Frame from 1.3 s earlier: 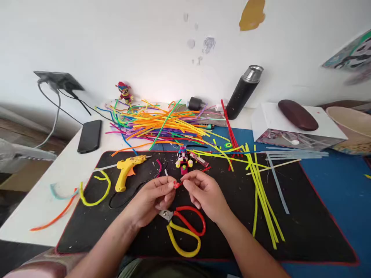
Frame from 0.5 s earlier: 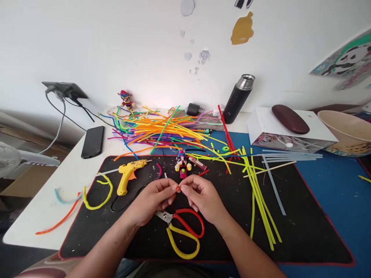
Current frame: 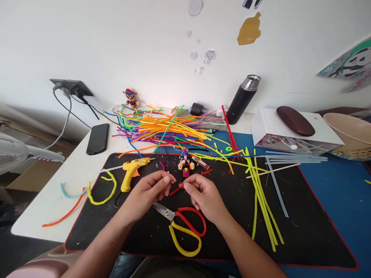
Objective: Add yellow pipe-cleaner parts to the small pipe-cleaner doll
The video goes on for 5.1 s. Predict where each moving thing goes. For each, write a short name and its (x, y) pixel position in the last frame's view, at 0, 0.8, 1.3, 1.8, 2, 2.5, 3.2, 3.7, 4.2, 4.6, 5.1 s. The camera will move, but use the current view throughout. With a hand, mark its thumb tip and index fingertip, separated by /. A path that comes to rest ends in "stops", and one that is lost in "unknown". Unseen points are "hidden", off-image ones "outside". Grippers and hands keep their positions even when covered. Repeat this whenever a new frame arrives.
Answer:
small red pipe-cleaner piece: (181, 185) (180, 185) (180, 184) (182, 182) (182, 180) (167, 187) (159, 188) (157, 187) (155, 185) (131, 170) (115, 171)
left hand: (170, 175)/(173, 181) (148, 157)/(139, 176) (30, 57)/(40, 47) unknown
right hand: (183, 183)/(185, 188) (182, 182)/(185, 188) (180, 181)/(184, 187) (182, 178)/(187, 185) (183, 178)/(186, 185) (169, 183)/(175, 190) (158, 187)/(164, 193) (157, 185)/(162, 191) (157, 180)/(164, 186) (156, 178)/(166, 187) (145, 174)/(161, 180)

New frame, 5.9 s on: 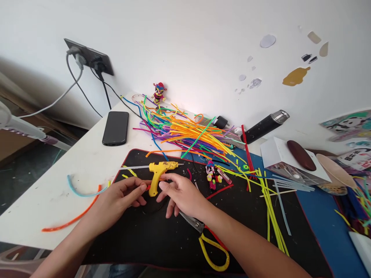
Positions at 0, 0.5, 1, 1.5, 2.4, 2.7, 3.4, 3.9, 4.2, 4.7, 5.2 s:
small red pipe-cleaner piece: (148, 186) (151, 187) (160, 197) (185, 220) (210, 164) (206, 161) stops
yellow hot glue gun: (159, 171) (161, 173) (168, 170) (187, 182) (237, 172) (230, 169) (231, 178) stops
left hand: (151, 185)/(149, 192) (151, 184)/(149, 193) (159, 196)/(158, 200) (181, 219)/(182, 222) (213, 164)/(207, 167) (208, 161)/(203, 165) (205, 162)/(199, 165) stops
right hand: (158, 183)/(157, 179) (161, 181)/(162, 176) (163, 182)/(165, 177) (182, 191)/(174, 190) (237, 172)/(222, 174) (229, 169)/(216, 174) (228, 178)/(228, 202) (228, 177)/(228, 202) (229, 177)/(227, 201) (226, 177)/(226, 199) (229, 177)/(228, 202)

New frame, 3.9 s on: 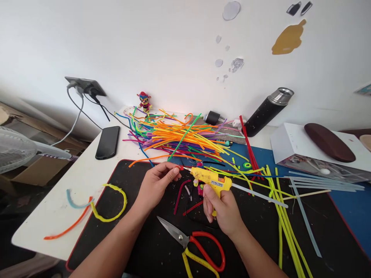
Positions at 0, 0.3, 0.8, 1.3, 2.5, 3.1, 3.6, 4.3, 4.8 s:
small red pipe-cleaner piece: (181, 168) (181, 168) (181, 169) (181, 168) (197, 187) (196, 186) (179, 167) stops
left hand: (180, 168)/(179, 172) (180, 169)/(179, 173) (180, 169)/(179, 173) (179, 168)/(179, 172) (197, 185)/(194, 192) (196, 184)/(192, 190) (179, 167)/(177, 173) stops
right hand: (204, 183)/(210, 213) (204, 183)/(210, 211) (204, 183)/(209, 209) (205, 183)/(211, 213) (199, 186)/(200, 194) (199, 185)/(199, 196) (200, 187)/(199, 200) (203, 186)/(210, 214) (203, 185)/(210, 215)

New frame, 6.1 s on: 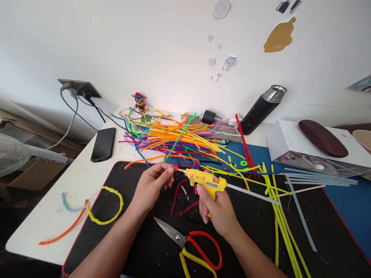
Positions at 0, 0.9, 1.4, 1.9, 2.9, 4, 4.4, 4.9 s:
small red pipe-cleaner piece: (175, 168) (175, 168) (175, 168) (175, 169) (175, 168) (106, 148) (78, 157) (109, 156)
yellow hot glue gun: (209, 183) (210, 183) (210, 183) (210, 184) (209, 184) (172, 197) (159, 194) (150, 205)
left hand: (174, 168)/(173, 173) (175, 168)/(173, 173) (174, 168)/(173, 173) (174, 168)/(174, 174) (174, 168)/(173, 174) (107, 147)/(111, 150) (78, 157)/(86, 159) (106, 157)/(110, 160)
right hand: (198, 185)/(206, 213) (198, 185)/(207, 215) (198, 185)/(206, 214) (198, 185)/(206, 211) (197, 186)/(205, 211) (163, 207)/(171, 205) (157, 206)/(164, 194) (178, 185)/(178, 181)

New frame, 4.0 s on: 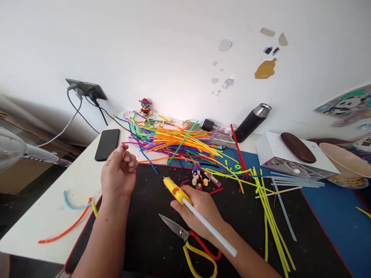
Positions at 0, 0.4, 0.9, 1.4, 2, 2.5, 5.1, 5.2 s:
small red pipe-cleaner piece: (124, 146) (109, 151) (131, 152) (137, 150) (142, 151) (141, 153) hidden hidden
yellow hot glue gun: (179, 193) (164, 192) (157, 201) stops
left hand: (126, 145)/(127, 148) (111, 150)/(114, 153) (131, 152)/(131, 156) (139, 149)/(136, 154) (146, 150)/(141, 153) (141, 152)/(140, 156) unknown
right hand: (172, 201)/(177, 201) (163, 202)/(169, 192) (185, 182)/(184, 180) (227, 150)/(225, 147) (220, 145)/(220, 144) (225, 145)/(224, 147) (195, 190)/(201, 196) (196, 190)/(202, 197)

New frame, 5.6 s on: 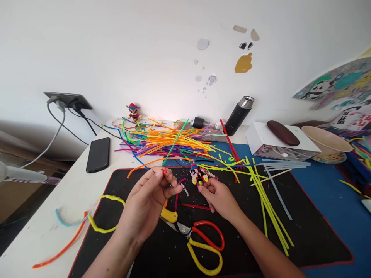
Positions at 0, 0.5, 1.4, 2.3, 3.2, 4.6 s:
small red pipe-cleaner piece: (165, 171) (183, 173) (186, 172) stops
small pipe-cleaner doll with yellow hands: (198, 175) (204, 176) (202, 180) (198, 183) (196, 185) (195, 184)
left hand: (165, 170)/(167, 176) (183, 172)/(179, 180) (185, 172)/(183, 180) (184, 172)/(184, 179) (184, 174)/(185, 180) (186, 173)/(186, 173)
right hand: (198, 186)/(205, 193) (202, 190)/(206, 194) (200, 197)/(202, 196) (197, 201)/(203, 203) (195, 203)/(206, 208) (195, 202)/(206, 207)

